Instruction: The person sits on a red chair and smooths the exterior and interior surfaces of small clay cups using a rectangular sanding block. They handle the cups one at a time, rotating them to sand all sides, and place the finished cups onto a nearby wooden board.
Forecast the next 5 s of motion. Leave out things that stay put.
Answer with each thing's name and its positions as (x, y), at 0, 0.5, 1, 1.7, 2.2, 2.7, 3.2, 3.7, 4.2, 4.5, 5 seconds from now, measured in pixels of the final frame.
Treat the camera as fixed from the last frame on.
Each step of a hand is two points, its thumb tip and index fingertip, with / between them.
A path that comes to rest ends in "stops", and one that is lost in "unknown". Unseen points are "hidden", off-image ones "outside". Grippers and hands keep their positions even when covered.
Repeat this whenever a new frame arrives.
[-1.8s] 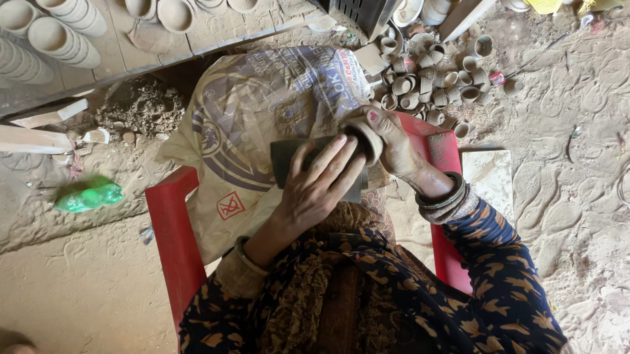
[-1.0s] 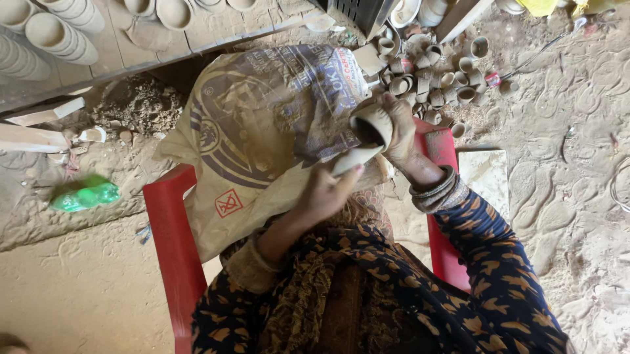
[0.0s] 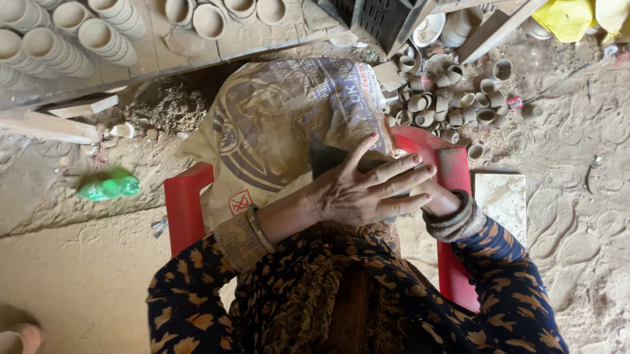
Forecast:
rectangular sandpaper sheet: (343, 165) (368, 162) (364, 180) (347, 173) (343, 160) (343, 182) (343, 159) (364, 175) (336, 167) (322, 157) (328, 155)
small clay cup: (394, 149) (389, 160) hidden hidden (361, 160) (356, 163) (363, 167) (368, 163) (374, 159) (385, 143) (383, 144)
left hand: (396, 197)/(422, 185) (375, 141)/(367, 107) (394, 171)/(394, 136) (395, 208)/(402, 171) (339, 132)/(347, 109) (335, 129)/(346, 118) (348, 129)/(357, 115) (372, 162)/(374, 133) (315, 125)/(330, 124) (287, 118)/(312, 107) (343, 148)/(344, 121)
right hand: (392, 117)/(415, 112) (369, 156)/(364, 149) (369, 171)/(366, 167) (379, 168)/(360, 140) (359, 153)/(358, 154) (350, 171)/(346, 153) (355, 156)/(357, 151) (357, 167)/(352, 154) (406, 130)/(362, 132) (402, 116)/(365, 125) (399, 119)/(363, 131)

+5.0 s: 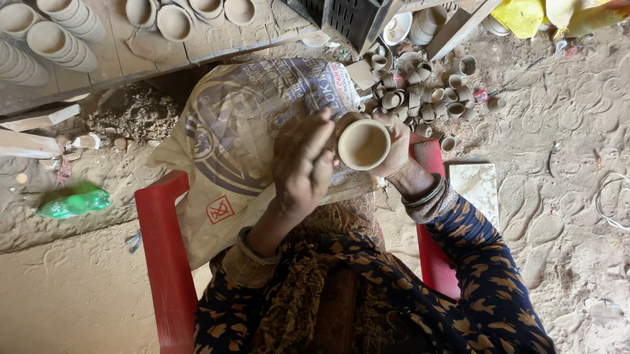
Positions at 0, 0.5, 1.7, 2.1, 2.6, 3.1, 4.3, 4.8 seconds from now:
rectangular sandpaper sheet: (310, 157) (326, 141) (329, 174) (352, 173) (356, 161) (329, 179) (355, 160) (359, 161)
small clay cup: (363, 144) (374, 142) (389, 144) (387, 133) (382, 122) (388, 138) (370, 119) (366, 121)
left hand: (324, 149)/(324, 122) (373, 176)/(377, 151) (381, 190)/(381, 175) (384, 166)/(388, 149) (387, 159)/(386, 144) (326, 159)/(336, 147) (367, 159)/(369, 144) (363, 145)/(366, 131)
right hand: (378, 119)/(344, 131) (387, 112)/(353, 126) (405, 135)/(386, 135) (412, 112)/(380, 115) (378, 109)/(375, 107) (409, 108)/(388, 117) (382, 112)/(375, 98) (394, 85)/(367, 99)

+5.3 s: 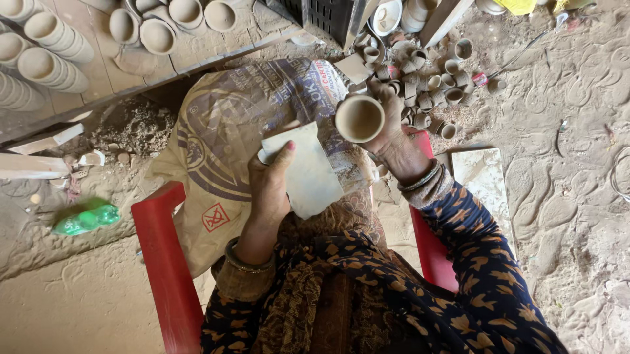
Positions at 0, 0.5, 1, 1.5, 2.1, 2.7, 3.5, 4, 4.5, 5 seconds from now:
rectangular sandpaper sheet: (305, 170) (303, 175) (310, 163) (326, 167) (333, 188) (317, 167) (299, 167) (253, 160) (135, 184) (131, 172)
small clay cup: (359, 118) (362, 123) (340, 136) (334, 129) (333, 128) (341, 136) (314, 148) (374, 140) (392, 125) (289, 113)
left hand: (290, 144)/(292, 125) (290, 152)/(294, 135) (343, 157)/(345, 141) (345, 154)/(337, 145) (334, 156)/(337, 150) (348, 157)/(345, 148) (270, 146)/(280, 113) (205, 145)/(226, 119) (71, 193)/(91, 161) (78, 182)/(93, 157)
right hand: (378, 82)/(361, 85) (370, 80)/(338, 120) (341, 119)/(330, 115) (342, 108)/(323, 122) (332, 130)/(329, 115) (338, 114)/(324, 131) (302, 167)/(297, 138) (377, 99)/(341, 135) (387, 95)/(363, 118) (281, 98)/(271, 98)

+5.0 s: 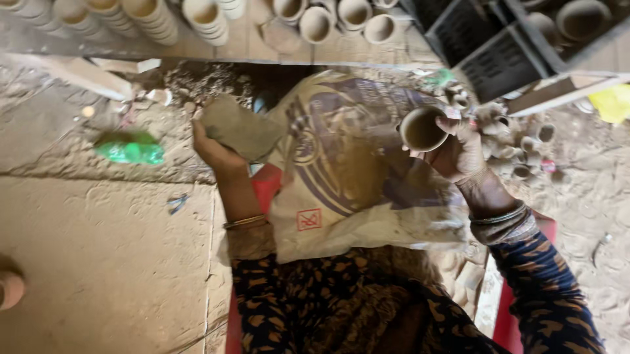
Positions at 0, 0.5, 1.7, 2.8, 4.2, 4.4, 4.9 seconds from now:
rectangular sandpaper sheet: (239, 129) (226, 165) (220, 170) (235, 166) (245, 146) (264, 138) (300, 151)
small clay cup: (424, 129) (313, 63) outside stops
small clay cup: hidden hidden hidden (338, 68) (437, 94) (449, 93) (426, 105)
left hand: (192, 123)/(212, 103) (179, 166)/(194, 142) (172, 166)/(190, 144) (195, 157)/(212, 138) (211, 131)/(233, 116) (234, 114)/(261, 106) (264, 120)/(291, 117)
right hand: (444, 118)/(421, 111) (320, 51)/(317, 58) (312, 5)/(309, 3) (359, 78)/(353, 74) (460, 84)/(432, 86) (479, 83)/(447, 85) (453, 97)/(413, 76)

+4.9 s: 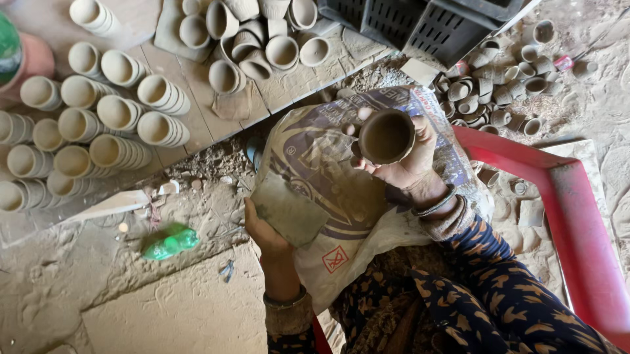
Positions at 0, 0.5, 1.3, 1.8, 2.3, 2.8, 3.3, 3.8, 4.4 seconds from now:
rectangular sandpaper sheet: (289, 208) (287, 213) (288, 214) (294, 223) (293, 208) (300, 207) (304, 191) (292, 200) (285, 194)
small clay cup: (386, 137) (402, 159) (366, 129) (368, 133) (313, 186) (322, 167) (325, 178) (322, 179) (326, 175)
left hand: (243, 198)/(267, 179) (243, 200)/(268, 181) (245, 200)/(269, 181) (250, 208)/(273, 189) (279, 209)/(293, 186) (251, 208)/(269, 187) (299, 191)/(274, 176) (275, 219)/(286, 188) (296, 205)/(279, 179)
right hand: (410, 118)/(360, 113) (403, 122)/(374, 147) (394, 109)/(353, 108) (394, 113)/(359, 117) (327, 201)/(322, 181) (341, 176)/(335, 168) (335, 189)/(329, 181) (334, 193)/(328, 183) (341, 188)/(336, 179)

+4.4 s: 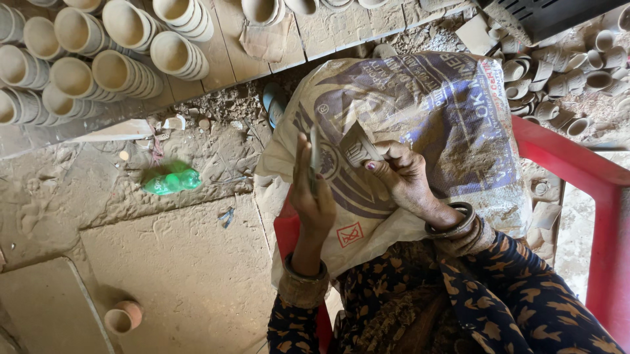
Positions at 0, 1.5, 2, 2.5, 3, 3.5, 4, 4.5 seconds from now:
rectangular sandpaper sheet: (314, 159) (329, 156) (340, 152) (332, 158) (340, 173) (339, 161) (321, 156) (286, 162)
small clay cup: (358, 147) (372, 149) (379, 143) (366, 155) (371, 153) (365, 168) (363, 167) (412, 144)
left hand: (323, 173)/(311, 142) (360, 171)/(348, 143) (362, 168)/(355, 142) (323, 157)/(330, 166) (339, 177)/(342, 163) (340, 173)/(324, 132) (299, 156)/(295, 125) (284, 186)/(301, 147)
right hand: (371, 164)/(369, 153) (377, 167)/(369, 160) (379, 163)/(382, 171) (387, 161)/(383, 150) (379, 177)/(373, 161) (364, 193)/(361, 176) (374, 175)/(367, 158) (406, 163)/(399, 146)

